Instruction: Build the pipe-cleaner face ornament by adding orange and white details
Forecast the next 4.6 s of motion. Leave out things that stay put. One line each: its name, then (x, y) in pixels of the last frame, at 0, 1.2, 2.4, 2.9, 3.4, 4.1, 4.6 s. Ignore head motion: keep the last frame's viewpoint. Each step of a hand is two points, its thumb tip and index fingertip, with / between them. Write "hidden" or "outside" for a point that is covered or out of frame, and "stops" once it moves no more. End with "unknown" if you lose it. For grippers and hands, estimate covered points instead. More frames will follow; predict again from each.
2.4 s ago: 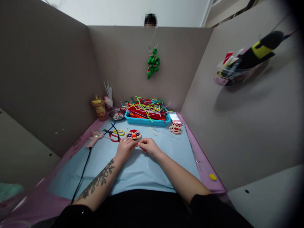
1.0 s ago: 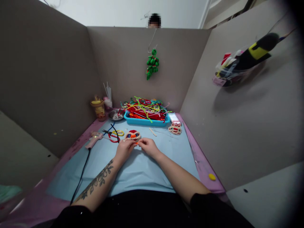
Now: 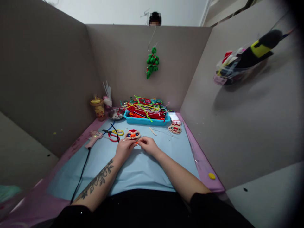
left hand: (137, 144)/(137, 143) (137, 144)/(137, 143) (132, 140)/(134, 137) (130, 138)/(130, 136) (135, 143)/(136, 140) stops
right hand: (138, 143)/(137, 144) (138, 141)/(140, 144) (141, 139)/(141, 142) (144, 137)/(145, 140) (137, 142)/(135, 142) (138, 142)/(136, 143) (138, 143)/(136, 145)

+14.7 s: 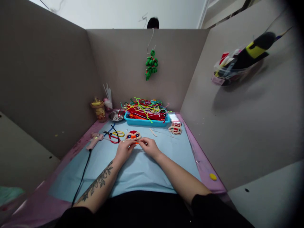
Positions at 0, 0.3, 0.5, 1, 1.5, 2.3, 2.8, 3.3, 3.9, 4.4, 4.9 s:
orange pipe-cleaner piece: (138, 143) (138, 144) (138, 144) (135, 140) (136, 141) (137, 140) (136, 140) (136, 145) (151, 134) (145, 140) (144, 135)
short white pipe cleaner: (153, 132) (153, 132) (153, 132) (153, 132) (153, 132) (153, 132) (153, 132) (153, 132) (153, 132) (146, 136) (139, 140)
left hand: (136, 144)/(137, 143) (136, 144)/(138, 143) (136, 144)/(137, 143) (132, 141)/(131, 135) (131, 141)/(131, 139) (132, 140)/(132, 142) (131, 139)/(131, 142) (136, 144)/(136, 142) (134, 142)/(135, 140) stops
right hand: (139, 143)/(138, 144) (138, 143)/(139, 146) (139, 143)/(140, 146) (142, 141)/(142, 142) (142, 141)/(142, 141) (146, 138)/(144, 139) (146, 138)/(144, 139) (138, 147)/(135, 144) (154, 135)/(155, 135) (145, 140)/(144, 141) (143, 136)/(141, 143)

